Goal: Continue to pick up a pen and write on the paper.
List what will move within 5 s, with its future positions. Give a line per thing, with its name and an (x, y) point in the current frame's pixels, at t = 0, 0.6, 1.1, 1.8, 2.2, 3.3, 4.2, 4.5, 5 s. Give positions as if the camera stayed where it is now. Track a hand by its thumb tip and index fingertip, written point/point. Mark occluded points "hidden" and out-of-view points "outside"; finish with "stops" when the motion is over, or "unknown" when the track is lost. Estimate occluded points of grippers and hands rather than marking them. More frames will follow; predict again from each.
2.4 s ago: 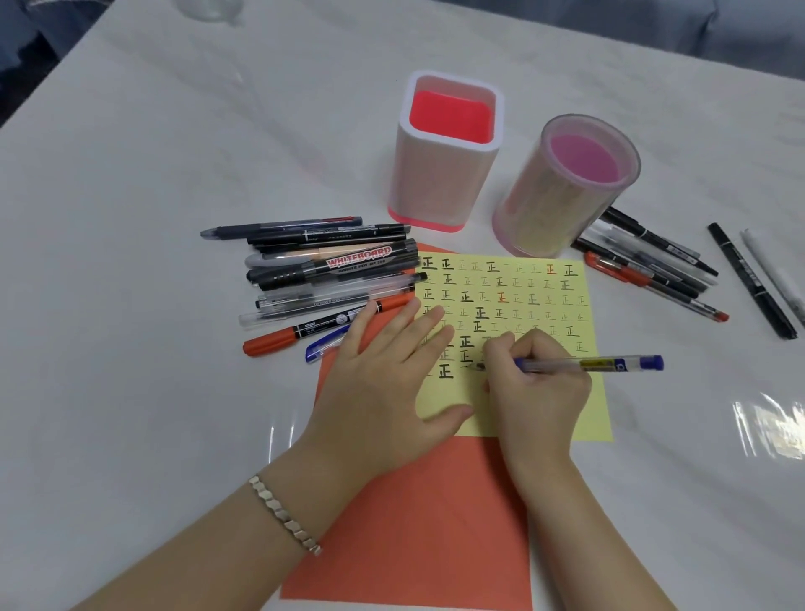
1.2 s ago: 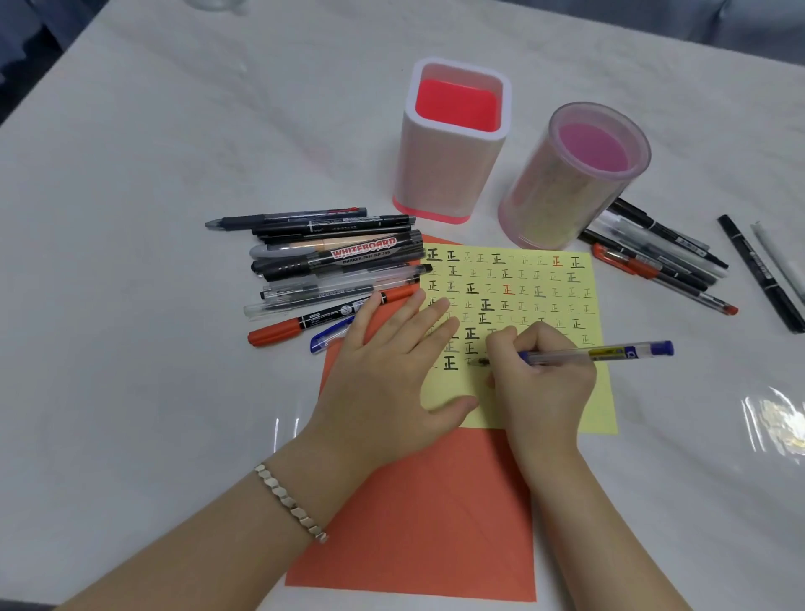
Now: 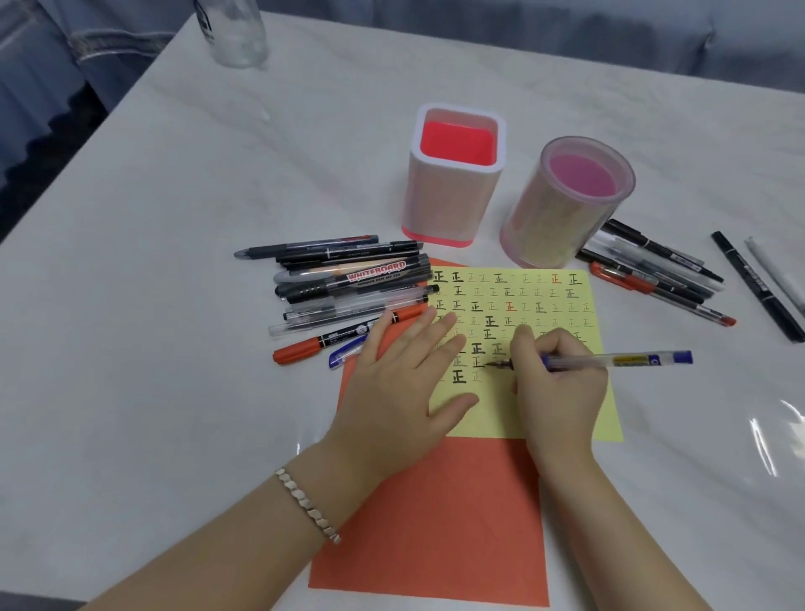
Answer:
clear pen with blue grip: (589, 362) (611, 384) (683, 391) (688, 409) (566, 330) (390, 287) (365, 297) stops
blue pen cap: (345, 353) (387, 346) (477, 359) (590, 408) (522, 346) hidden (309, 312) stops
red gel pen: (662, 294) (662, 294) (662, 294) (662, 294) (662, 294) (546, 337) (611, 358) (646, 386) (644, 395)
red pen cap: (613, 275) (613, 275) (613, 275) (613, 275) (613, 275) (503, 301) (542, 395) (466, 384) (360, 369)
left hand: (476, 392)/(463, 344) (388, 343)/(391, 347) (487, 358)/(513, 351) (577, 398)/(588, 422) (527, 338)/(543, 351) (399, 315)/(387, 262) (551, 401)/(544, 401) (398, 355)/(416, 344) (493, 407)/(475, 348)
right hand: (515, 325)/(526, 371) (530, 338)/(533, 366) (731, 336)/(600, 367) (676, 366)/(620, 409) (658, 294)/(634, 305) (540, 343)/(537, 341) (529, 324)/(567, 387) (582, 339)/(580, 381) (570, 337)/(553, 355)

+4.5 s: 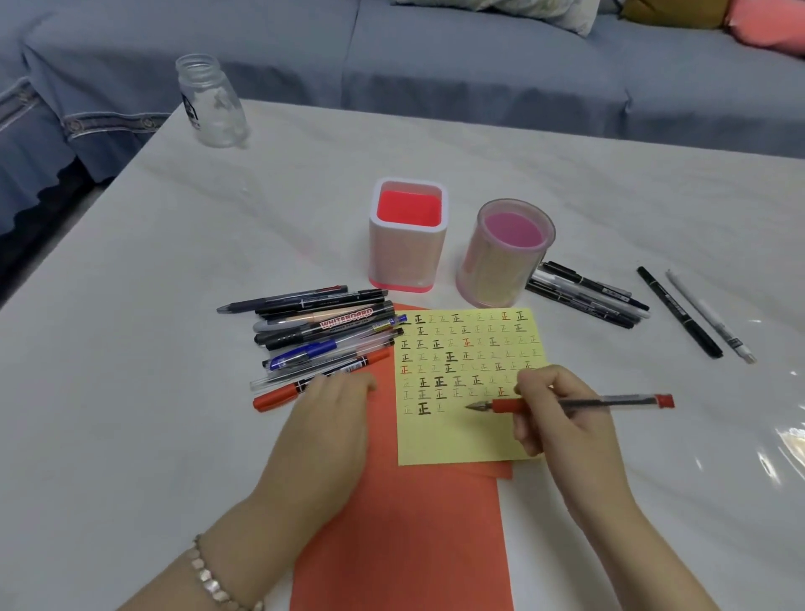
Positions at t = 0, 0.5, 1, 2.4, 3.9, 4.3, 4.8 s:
red gel pen: (572, 403) (574, 411) (534, 390) (531, 390) (535, 390) (563, 394) (555, 417)
red pen cap: (411, 409) (325, 403) (325, 403) (325, 403) (325, 403) (325, 403) (339, 392)
left hand: (365, 392)/(383, 381) (455, 434)/(438, 382) (454, 437)/(435, 382) (454, 436)/(435, 377) (453, 437)/(433, 379) (401, 398)/(404, 374) (349, 395)/(349, 393)
right hand: (518, 366)/(519, 403) (511, 366)/(498, 382) (478, 366)/(488, 405) (476, 375)/(487, 407) (482, 385)/(498, 410) (501, 362)/(512, 398) (475, 387)/(493, 406)

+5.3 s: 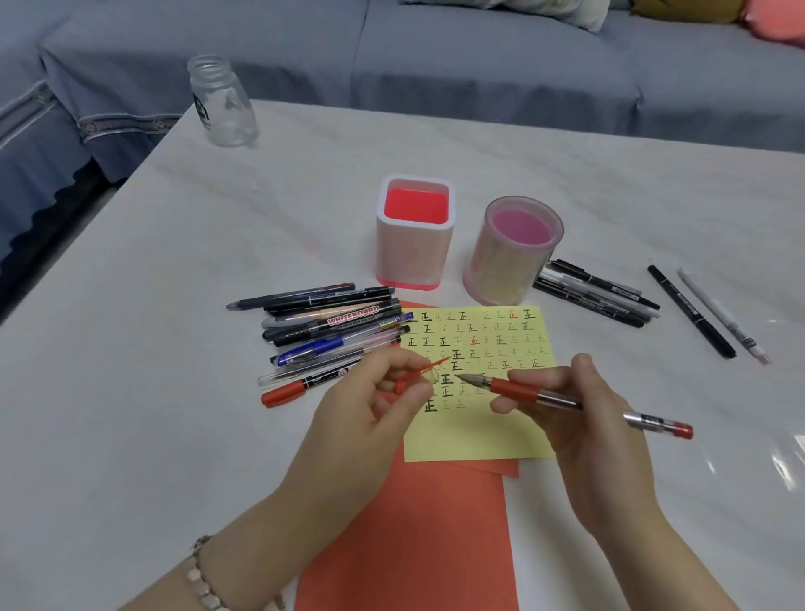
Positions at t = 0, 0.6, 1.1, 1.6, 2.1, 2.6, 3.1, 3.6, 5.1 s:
red gel pen: (574, 403) (577, 407) (575, 383) (433, 332) (359, 326) (346, 329) stops
red pen cap: (416, 373) (500, 406) (512, 385) (391, 341) (322, 334) (297, 342) stops
white gel pen: (601, 294) (601, 294) (601, 294) (601, 294) (588, 299) (501, 369) (598, 359) (635, 384) (533, 388)
white pen cap: hidden hidden hidden hidden (553, 291) (532, 326) (491, 395) hidden (346, 395)
left hand: (431, 381)/(441, 365) (496, 398)/(496, 410) (524, 385)/(520, 393) (394, 338)/(405, 335) (306, 341)/(305, 333) (458, 369)/(470, 335) (502, 393)/(505, 393) (380, 400)/(398, 381) (461, 472)/(472, 431)
right hand: (591, 355)/(501, 371) (556, 373)/(560, 416) (531, 379)/(550, 389) (601, 294)/(597, 292) (620, 314)/(617, 311) (495, 383)/(491, 390) (474, 346)/(510, 386) (571, 346)/(591, 399) (495, 372)/(510, 409)

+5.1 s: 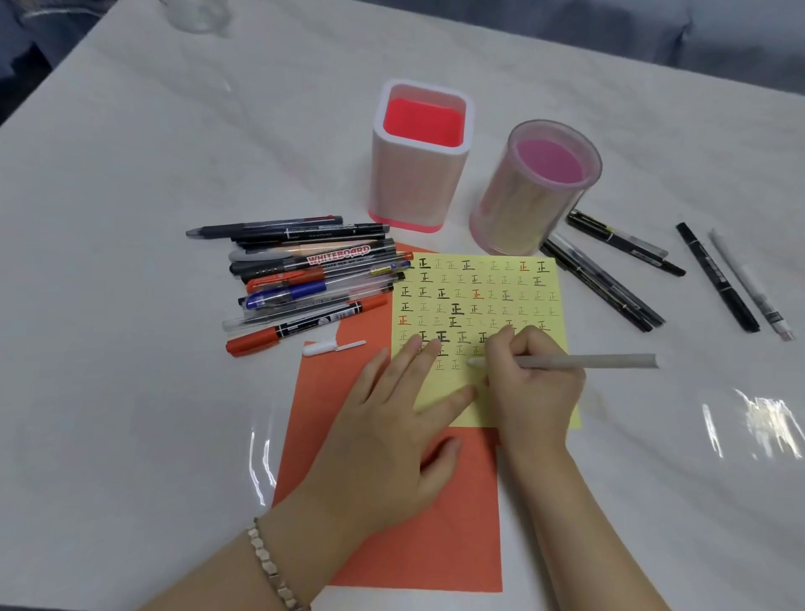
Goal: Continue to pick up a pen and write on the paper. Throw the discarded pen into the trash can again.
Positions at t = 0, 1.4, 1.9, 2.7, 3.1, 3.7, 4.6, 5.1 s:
white gel pen: (563, 362) (654, 439) (732, 513) hidden (668, 424) hidden outside hidden
white pen cap: (327, 348) (327, 348) (327, 348) (365, 338) (384, 346) (172, 360) outside hidden
left hand: (452, 437)/(467, 393) (449, 437)/(469, 416) (407, 394)/(419, 363) (382, 335)/(393, 321) (404, 350)/(413, 331) (192, 352)/(213, 326) outside outside
right hand: (500, 332)/(514, 374) (550, 401)/(545, 414) (547, 392)/(533, 384) (634, 349)/(505, 359) (662, 330)/(533, 356) (321, 260)/(247, 347) outside outside

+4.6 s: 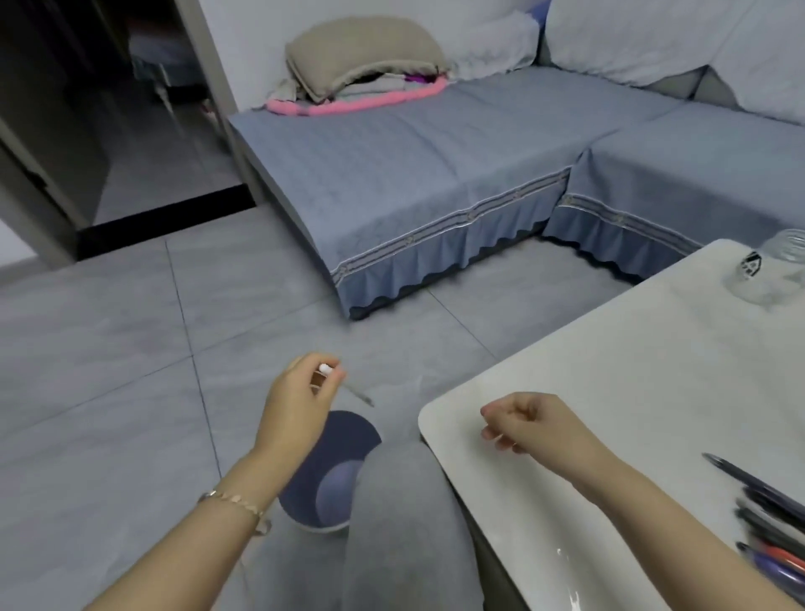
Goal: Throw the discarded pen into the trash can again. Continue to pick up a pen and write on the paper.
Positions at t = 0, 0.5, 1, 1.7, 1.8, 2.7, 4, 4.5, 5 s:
left hand: (341, 366)/(345, 367) (433, 379)/(438, 366) outside outside outside outside outside outside outside
right hand: (483, 410)/(480, 421) (567, 481)/(556, 488) outside outside unknown

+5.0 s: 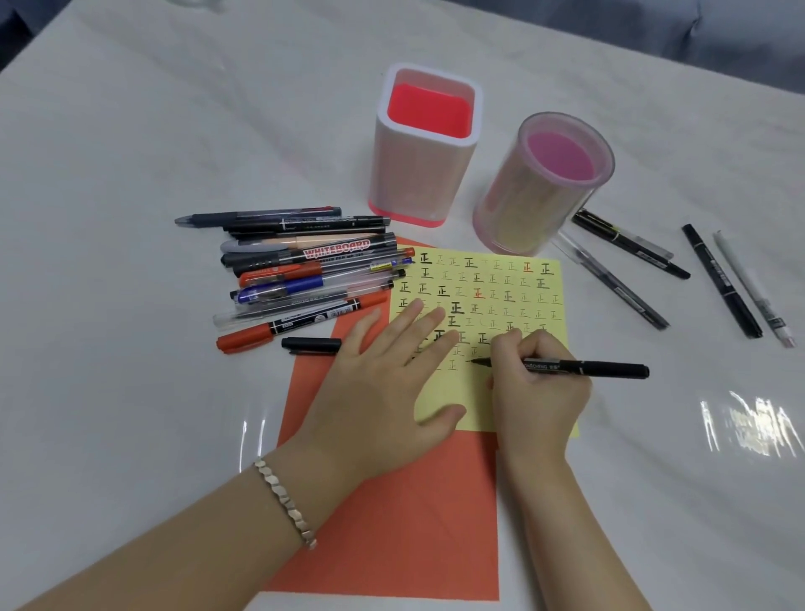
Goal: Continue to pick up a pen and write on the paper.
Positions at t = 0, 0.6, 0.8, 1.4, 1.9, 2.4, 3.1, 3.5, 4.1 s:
black twin-tip marker: (561, 367) (563, 368) (562, 368) (562, 369) (568, 370) (581, 370) (664, 419) (654, 435) (692, 413)
black marker cap: (311, 345) (311, 345) (311, 345) (311, 345) (311, 345) (311, 345) (420, 377) (471, 400) (596, 417)
left hand: (462, 404)/(456, 336) (463, 404)/(457, 335) (464, 405)/(457, 336) (463, 404)/(457, 335) (461, 405)/(455, 336) (393, 359)/(405, 323) (444, 373)/(453, 364) (489, 391)/(504, 375) (560, 397)/(535, 401)
right hand: (507, 334)/(514, 374) (507, 340)/(517, 377) (505, 341)/(516, 377) (503, 341)/(518, 380) (510, 350)/(524, 382) (509, 316)/(524, 354) (698, 356)/(534, 356) (640, 359)/(525, 380) (592, 343)/(598, 394)

